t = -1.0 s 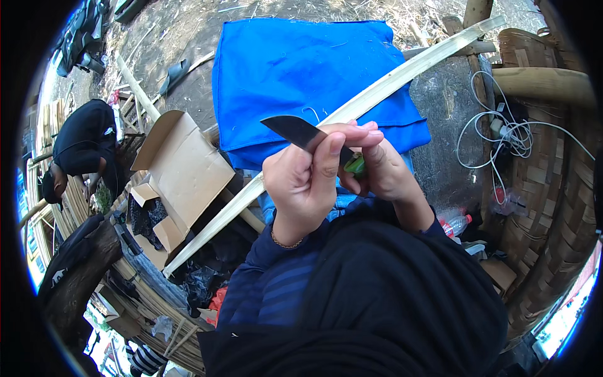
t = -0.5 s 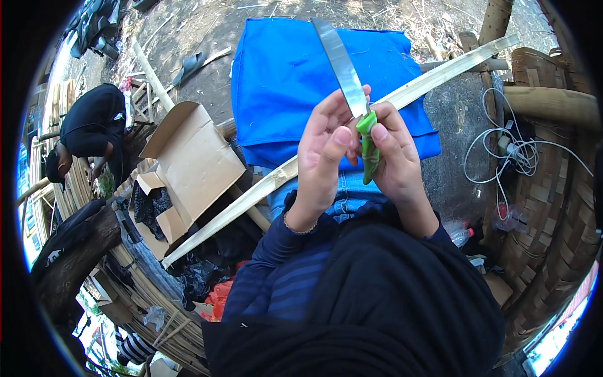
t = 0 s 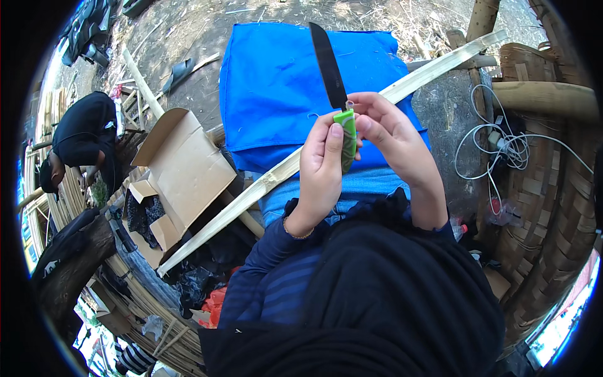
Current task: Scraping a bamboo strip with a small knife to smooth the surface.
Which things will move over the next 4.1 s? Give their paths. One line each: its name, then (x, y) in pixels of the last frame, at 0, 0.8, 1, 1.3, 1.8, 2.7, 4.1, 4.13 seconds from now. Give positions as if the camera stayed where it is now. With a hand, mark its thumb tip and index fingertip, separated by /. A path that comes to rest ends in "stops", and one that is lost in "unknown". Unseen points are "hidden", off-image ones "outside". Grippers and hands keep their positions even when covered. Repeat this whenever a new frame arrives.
dark steel knife blade: (328, 66) (462, 78) (474, 82) (487, 86) (422, 80) (317, 73) (380, 142) (380, 142)
green knife handle: (347, 139) hidden hidden hidden (438, 130) (364, 128) (413, 136) (413, 135)
left hand: (336, 127)/(353, 118) (367, 118)/(354, 105) (369, 118)/(355, 105) (369, 118)/(357, 105) (414, 96)/(420, 93) (359, 108)/(331, 109) (348, 149)/(359, 136) (348, 149)/(359, 136)
right hand: (359, 116)/(345, 103) (480, 97)/(480, 107) (477, 96)/(480, 103) (484, 95)/(489, 107) (445, 116)/(437, 142) (368, 120)/(369, 152) (417, 111)/(417, 142) (417, 112)/(418, 141)

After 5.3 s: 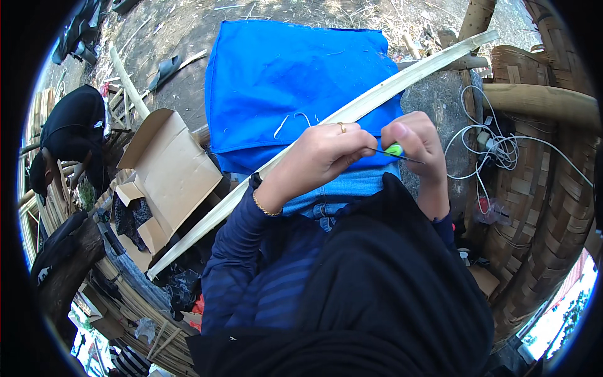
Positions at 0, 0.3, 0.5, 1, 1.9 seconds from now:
dark steel knife blade: (388, 154) (369, 132) (369, 135) (363, 141) (348, 108)
green knife handle: (395, 150) (407, 130) (410, 131) (390, 137) (421, 132)
left hand: (363, 150)/(365, 144) (348, 137)/(346, 133) (348, 139)/(340, 136) (343, 150)/(333, 146) (344, 135)/(354, 126)
right hand: (389, 121)/(392, 144) (412, 102)/(404, 139) (415, 104)/(405, 137) (389, 120)/(401, 138) (438, 105)/(406, 142)

